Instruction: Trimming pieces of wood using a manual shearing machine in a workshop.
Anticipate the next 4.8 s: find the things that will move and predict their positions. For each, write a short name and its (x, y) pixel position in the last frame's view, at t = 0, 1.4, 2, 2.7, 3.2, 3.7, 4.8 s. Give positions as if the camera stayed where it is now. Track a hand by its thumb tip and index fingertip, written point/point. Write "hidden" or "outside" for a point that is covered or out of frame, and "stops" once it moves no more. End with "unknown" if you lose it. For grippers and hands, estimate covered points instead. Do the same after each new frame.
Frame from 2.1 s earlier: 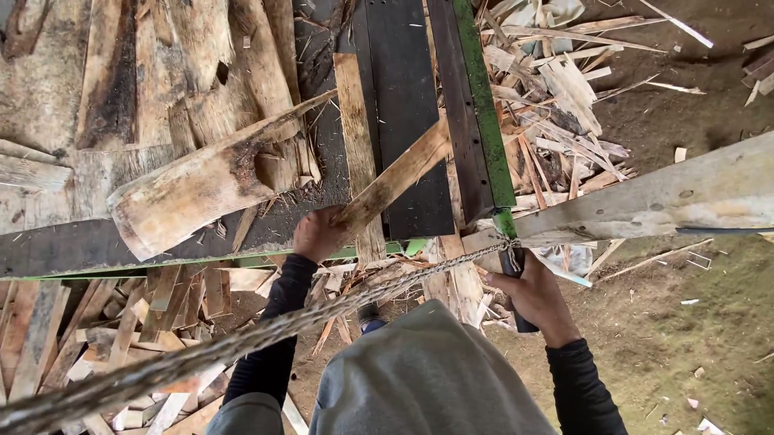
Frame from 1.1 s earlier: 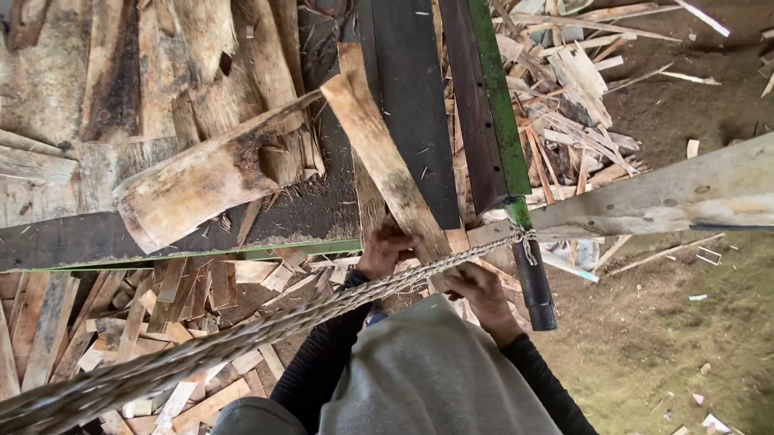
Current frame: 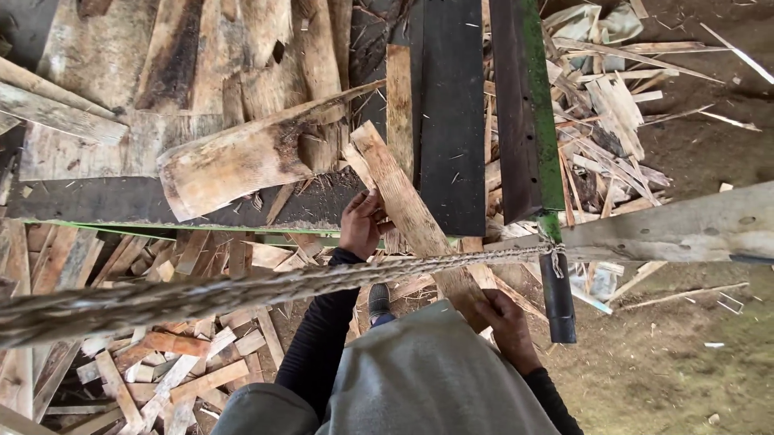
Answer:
green shear blade lever with black handle: (527, 127) (527, 127) (527, 127) (529, 114) (518, 110) (520, 109) (499, 91)
thin wood strip with dark stain: (417, 224) (449, 223) (445, 232) (464, 155) (468, 149) (433, 173) (108, 262)
left hand: (372, 191)/(381, 195) (449, 250)/(444, 226) (429, 269)/(429, 266) (458, 218)/(446, 191) (453, 196)/(450, 168) (377, 166)/(399, 162) (346, 231)/(337, 227)
right hand: (479, 304)/(475, 296) (466, 301)/(450, 294) (459, 295)/(454, 285) (536, 273)/(540, 263) (530, 279)/(542, 260) (534, 279)/(548, 250) (518, 266)/(535, 255)

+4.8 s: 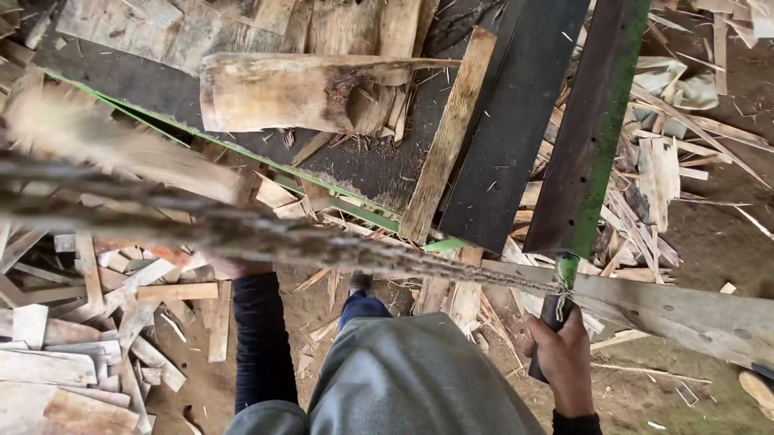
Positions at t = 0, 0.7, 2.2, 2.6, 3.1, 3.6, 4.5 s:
green shear blade lever with black handle: (587, 139) (589, 151) (597, 143) (595, 154) (591, 151) (581, 166) (598, 162)
wide veneer piece with pointed tail: (290, 94) (290, 94) (295, 105) (297, 92) (419, 158) (456, 178) (531, 166)
left hand: (369, 213)/(361, 205) (434, 205)/(422, 178) (310, 140)/(294, 106) (297, 117)/(302, 92) (393, 129)/(391, 132) (407, 213)/(405, 195) (480, 189)/(485, 178)
right hand: (528, 316)/(548, 311) (526, 332)/(546, 328) (536, 328)/(551, 326) (536, 335)/(551, 341) (532, 325)/(546, 326) (521, 331)/(536, 324) (541, 341)/(554, 335)

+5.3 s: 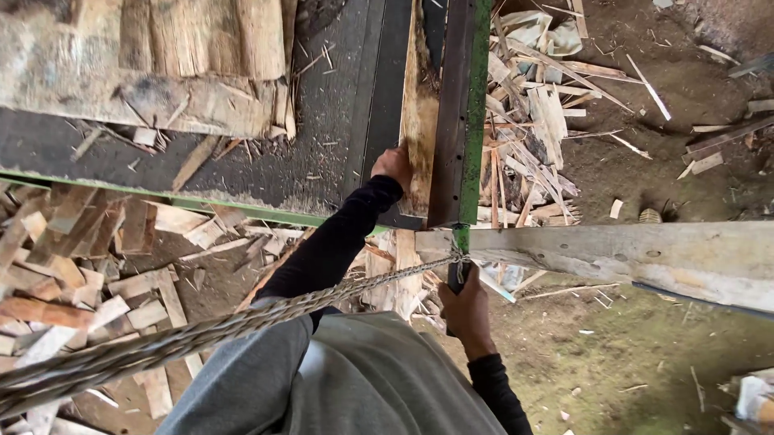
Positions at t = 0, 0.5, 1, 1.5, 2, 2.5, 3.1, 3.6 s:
green shear blade lever with black handle: (461, 121) (448, 119) (451, 123) (460, 123) (456, 132) (479, 133) (463, 132) (455, 118)
wide veneer piece with pointed tail: (418, 127) (414, 125) (425, 122) (395, 131) (365, 178) (374, 171) (344, 168) (184, 145)
left hand: (412, 166)/(402, 136) (402, 158)/(399, 148) (413, 156)/(409, 144) (387, 173)/(382, 151) (328, 170)/(332, 168) (331, 164)/(337, 148) (315, 191)/(325, 178) (202, 245)/(205, 225)
right hand: (439, 283)/(461, 266) (435, 281)/(452, 265) (431, 286)/(447, 274) (441, 292)/(460, 276) (440, 294)/(465, 275) (469, 297)/(497, 270) (445, 296)/(464, 293) (444, 280)/(461, 276)

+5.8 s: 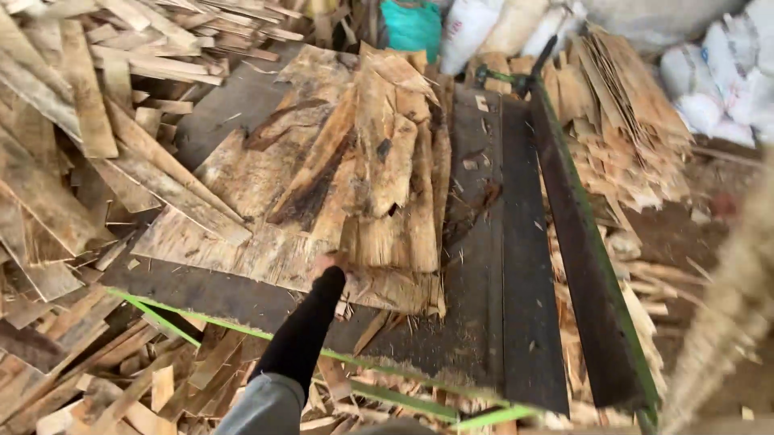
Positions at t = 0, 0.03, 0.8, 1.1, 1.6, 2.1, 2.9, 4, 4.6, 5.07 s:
green shear blade lever with black handle: (580, 246) (580, 245) (584, 249) (605, 261) stops
large veneer sheet with long slit: (389, 169) (388, 162) (375, 270) (377, 267) (378, 263) (394, 275) (569, 246) (478, 262) stops
jagged brown veneer scrap: hidden hidden hidden hidden hidden hidden hidden (636, 279) (568, 412) (568, 412)
left hand: (339, 235)/(340, 239) (339, 231)/(342, 234) (301, 423)/(292, 400) (394, 369)/(375, 327) (369, 333)/(356, 301) (348, 301)/(353, 302) (522, 253)/(521, 223) (457, 284)/(456, 271) (426, 292)/(421, 278) (414, 364)/(416, 351)

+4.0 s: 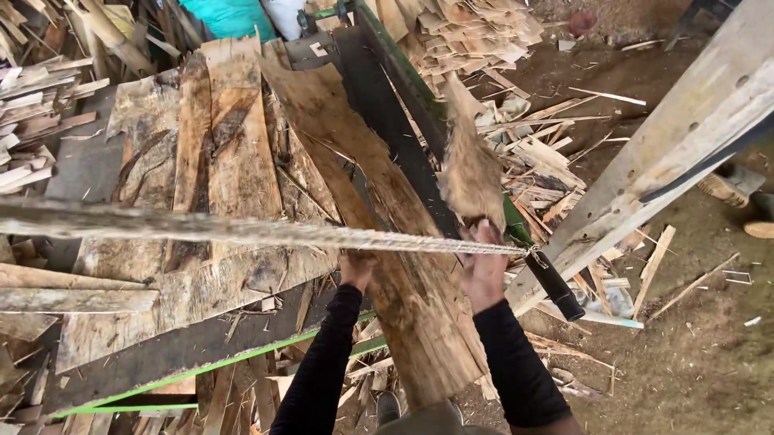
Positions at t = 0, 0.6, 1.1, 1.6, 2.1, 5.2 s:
large veneer sheet with long slit: (369, 217) (357, 220) (356, 215) (348, 223) (328, 258) (226, 229)
small grey wood scrap: hidden hidden hidden (333, 316) (313, 325) (199, 352)
jagged brown veneer scrap: (469, 157) (486, 294) (486, 294) (486, 294) (486, 294) hidden
left hand: (363, 246)/(361, 235) (341, 269)/(336, 259) (358, 334)/(359, 321) (351, 342)/(327, 330) (323, 360)/(314, 356) (360, 334)/(388, 319)
right hand: (487, 227)/(479, 221) (422, 318)/(441, 283) (449, 331)/(466, 307) (452, 346)/(453, 336) (400, 370)/(408, 349) (593, 152)/(577, 156)

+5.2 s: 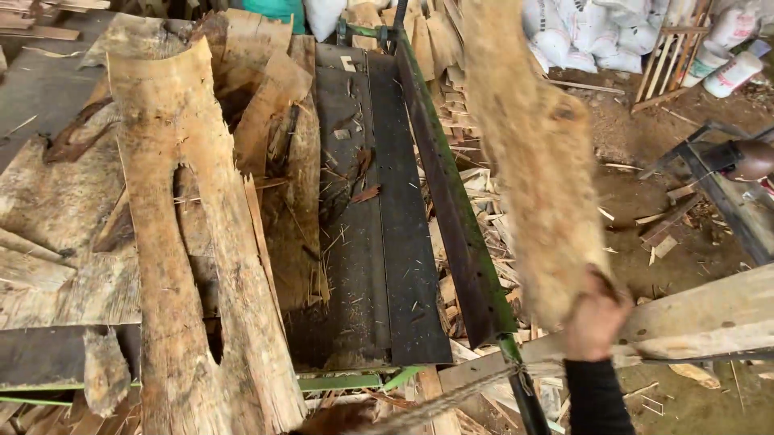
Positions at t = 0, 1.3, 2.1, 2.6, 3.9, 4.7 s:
large veneer sheet with long slit: (196, 242) (212, 256) stops
long veneer piece with knot: (538, 151) (386, 165) (384, 218) (377, 217) (376, 217) (388, 242)
left hand: (323, 417)/(355, 396) (374, 313)/(364, 284) (397, 354)/(370, 344) (398, 358)/(374, 349) (397, 323)/(347, 321) (382, 355)/(368, 347)
right hand: (616, 285)/(599, 283) (521, 365)/(523, 347) (501, 394)/(510, 377) (497, 395)/(506, 382) (496, 390)/(502, 378) (501, 395)/(508, 378)

